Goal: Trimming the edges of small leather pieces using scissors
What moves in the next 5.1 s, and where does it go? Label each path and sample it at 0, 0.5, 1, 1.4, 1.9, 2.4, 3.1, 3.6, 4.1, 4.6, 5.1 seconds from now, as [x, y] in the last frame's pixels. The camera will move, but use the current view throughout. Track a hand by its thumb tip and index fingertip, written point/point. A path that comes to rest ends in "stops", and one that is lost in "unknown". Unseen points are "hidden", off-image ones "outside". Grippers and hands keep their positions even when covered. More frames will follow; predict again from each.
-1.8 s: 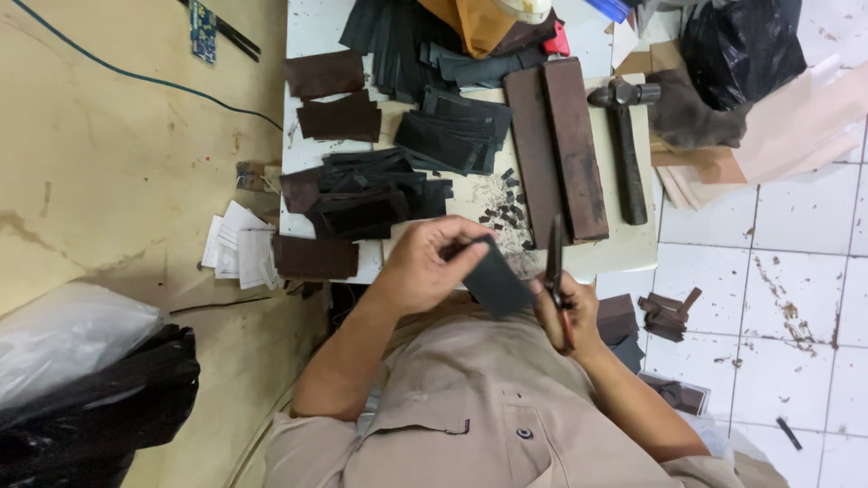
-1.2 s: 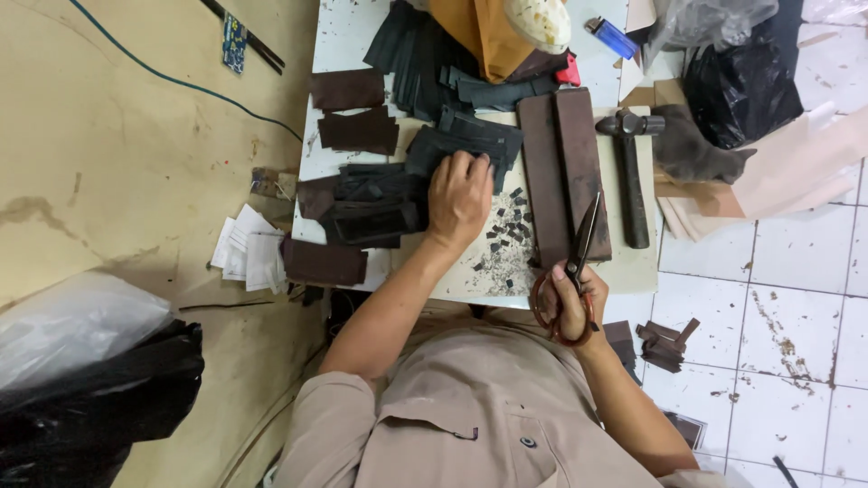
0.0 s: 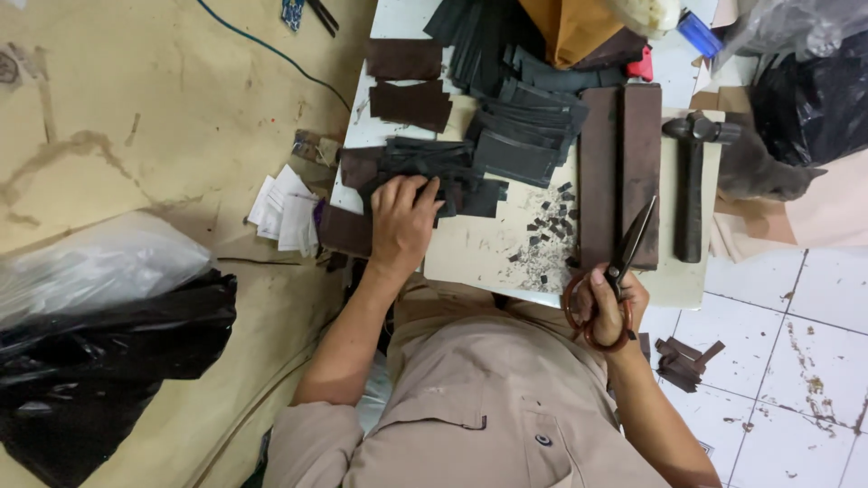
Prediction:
red-handled scissors: [613, 277] [593, 293] [625, 284] [631, 287] [640, 287] [641, 285] [601, 273] [601, 285] [574, 321] [576, 325] [619, 277]
black leather piece: [423, 201] [481, 221] [535, 284] [543, 295] [557, 299] [557, 293] [563, 275] [557, 313] [557, 314] [561, 312] [494, 184]
left hand: [441, 199]/[437, 181] [488, 214]/[481, 206] [533, 254]/[535, 243] [543, 260]/[544, 254] [550, 264]/[550, 264] [549, 262]/[549, 257] [547, 265]/[559, 238] [552, 263]/[566, 244] [548, 273]/[571, 244] [556, 269]/[573, 251] [501, 164]/[499, 159]
right hand: [598, 271]/[587, 280] [569, 288]/[582, 288] [633, 299]/[639, 264] [637, 307]/[649, 266] [652, 290]/[656, 268] [656, 286]/[662, 267] [560, 258]/[575, 255] [569, 285]/[566, 284] [555, 333]/[565, 331] [553, 332]/[562, 329] [604, 272]/[591, 290]

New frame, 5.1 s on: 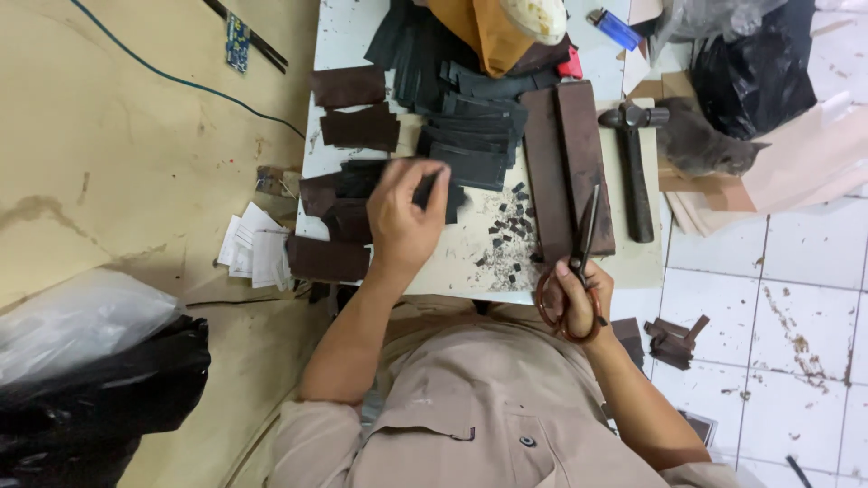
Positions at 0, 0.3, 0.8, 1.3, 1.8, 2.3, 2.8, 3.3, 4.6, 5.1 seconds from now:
red-handled scissors: [578, 266] [578, 262] [576, 265] [571, 272] [572, 267] [579, 265] [581, 268] [594, 271] [538, 310] [540, 314]
black leather piece: [441, 194] [449, 135] [459, 160] stops
brown leather piece: [353, 220] [353, 220] [356, 207] [374, 215] [474, 275] [487, 284] [483, 288] [486, 285] [494, 297] [497, 294]
left hand: [447, 174]/[444, 170] [488, 150]/[485, 152] [402, 207]/[393, 189] [407, 217]/[400, 210] [473, 247]/[476, 228] [486, 245]/[487, 237] [490, 251]/[490, 246] [488, 247]/[486, 249] [492, 266]/[506, 239] [493, 268]/[505, 245]
right hand: [563, 263]/[555, 282] [564, 260]/[556, 271] [556, 264]/[547, 273] [546, 273]/[544, 288] [577, 287]/[583, 247] [594, 270]/[591, 244] [589, 279]/[587, 251] [575, 288]/[593, 273] [519, 317]/[529, 318] [525, 317]/[524, 316]

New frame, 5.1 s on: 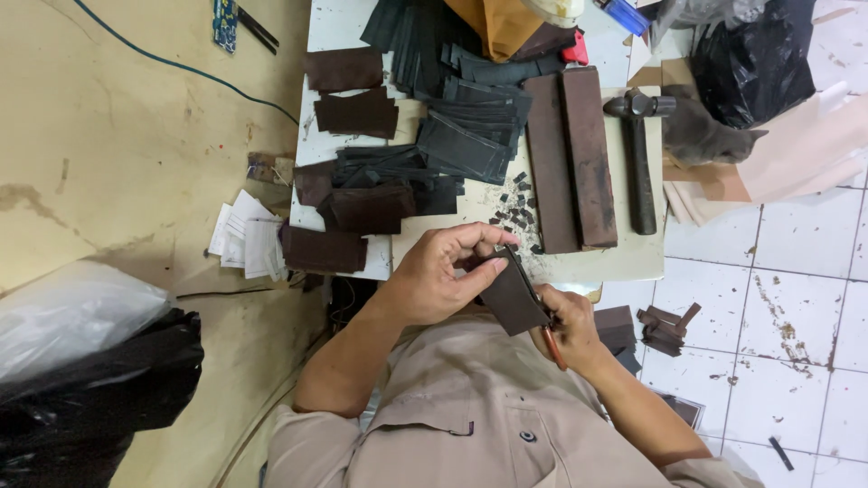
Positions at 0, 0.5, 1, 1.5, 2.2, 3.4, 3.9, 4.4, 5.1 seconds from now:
red-handled scissors: [544, 308] [564, 274] [534, 251] [541, 246] [547, 244] [542, 251] [554, 269] [568, 268] [577, 267]
brown leather piece: [511, 294] [473, 279] [287, 257] [280, 263] [321, 216] [353, 117] stops
brown leather piece: [372, 207] [372, 207] [372, 207] [372, 207] hidden [380, 204] [455, 263] [478, 279] [486, 278]
left hand: [501, 263]/[513, 239] [456, 247]/[467, 233] [224, 260]/[216, 257] [236, 258]/[227, 253] [268, 197]/[262, 190] [383, 203]/[374, 194] [449, 242]/[451, 224] [473, 254]/[475, 245] [484, 257]/[484, 252]
right hand: [528, 310]/[528, 310] [536, 279]/[534, 298] [517, 252]/[517, 272] [526, 249]/[526, 257] [531, 244]/[529, 253] [525, 249]/[521, 256] [549, 289]/[553, 262] [582, 278]/[580, 246] [590, 279]/[590, 255]

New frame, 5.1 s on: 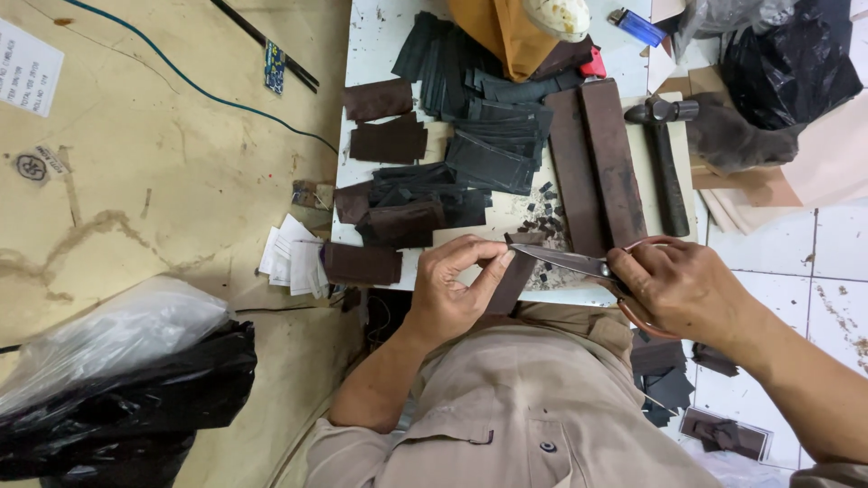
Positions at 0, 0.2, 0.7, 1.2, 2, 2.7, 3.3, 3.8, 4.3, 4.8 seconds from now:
red-handled scissors: [604, 268] [608, 271] [551, 261] [550, 296] [561, 307] [562, 246] [570, 241] [567, 248] [565, 247] [561, 252]
brown leather piece: [513, 277] [515, 275] [518, 282] [522, 303] [526, 301] [392, 145] [387, 140] stops
brown leather piece: [404, 222] [404, 222] [404, 222] [404, 222] [404, 222] [404, 222] [421, 211] [421, 212] [511, 270] [527, 259]
left hand: [510, 257]/[509, 252] [509, 252]/[502, 257] [509, 265]/[502, 225] [501, 264]/[509, 228] [512, 263]/[524, 240] [360, 138]/[358, 136] [418, 210]/[416, 199] [422, 208]/[417, 202] [509, 257]/[506, 250] [513, 244]/[517, 234]
right hand: [618, 280]/[616, 256] [593, 297]/[597, 270] [514, 255]/[522, 251] [534, 314]/[527, 308] [543, 316]/[549, 311] [544, 248]/[541, 265] [553, 243]/[551, 253] [547, 252]/[545, 266] [529, 250]/[532, 247] [527, 249]/[528, 253]

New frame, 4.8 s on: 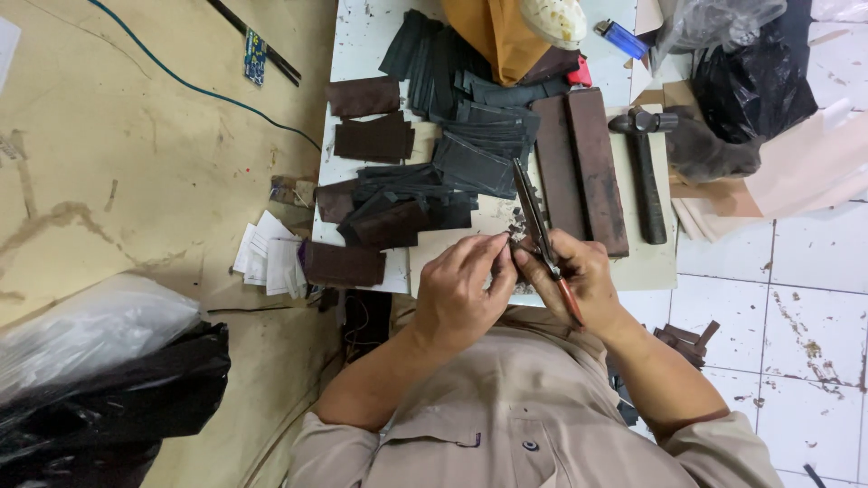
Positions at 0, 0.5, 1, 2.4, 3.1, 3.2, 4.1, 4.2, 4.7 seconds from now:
red-handled scissors: [549, 258] [557, 256] [558, 259] [613, 276] [610, 280] [612, 282] [578, 254] [565, 266] [548, 305]
brown leather piece: [517, 264] [523, 281] [527, 278] [542, 287] [538, 285] [540, 284] [528, 304] [526, 311] [517, 308]
left hand: [503, 249]/[507, 239] [500, 257]/[503, 247] [506, 260]/[510, 250] [523, 267]/[524, 264] [519, 261]/[517, 265] [519, 261]/[517, 270] [518, 267]/[524, 243] [511, 270]/[518, 240] [508, 273]/[518, 242]
right hand: [516, 254]/[517, 258] [522, 257]/[524, 263] [524, 262]/[530, 269] [607, 300]/[620, 251] [605, 307]/[605, 267] [589, 315]/[598, 277] [531, 254]/[545, 244] [532, 275]/[534, 269] [535, 315]/[539, 312]

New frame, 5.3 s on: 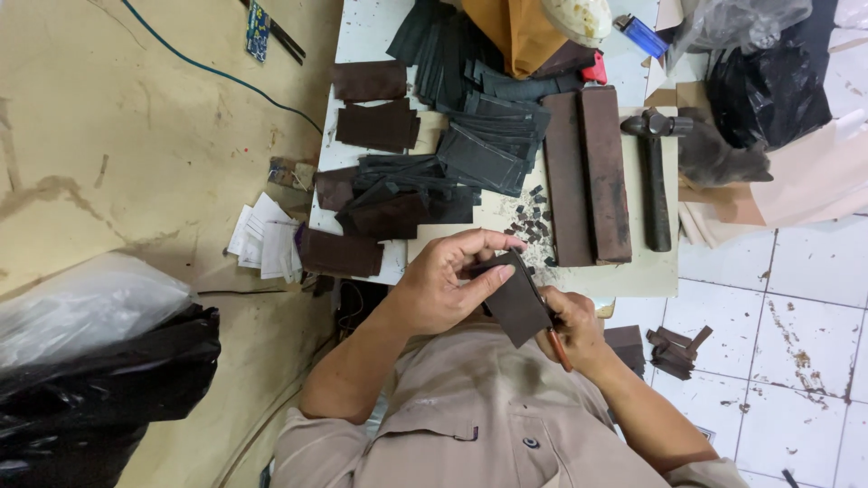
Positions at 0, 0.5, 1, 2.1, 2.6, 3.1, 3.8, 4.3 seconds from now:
red-handled scissors: [547, 309] [565, 260] [552, 249] [569, 248] [605, 236] [528, 330] [522, 319] [552, 281]
brown leather piece: [515, 301] [435, 204] [382, 117] [375, 125] stops
brown leather piece: [388, 214] [388, 214] [388, 214] [496, 261] [527, 251] [520, 235] [523, 237] [516, 269]
left hand: [507, 269]/[519, 245] [398, 186]/[400, 177] [345, 102]/[342, 98] [477, 261]/[476, 241] [474, 253]/[481, 234] [480, 245]/[485, 226] [483, 248]/[488, 231] [498, 271]/[504, 239]
right hand: [530, 315]/[534, 314] [544, 259]/[538, 289] [539, 250]/[534, 263] [538, 245]/[541, 267] [578, 239]/[580, 256] [553, 339]/[500, 344] [551, 325]/[501, 340] [514, 284]/[530, 268]

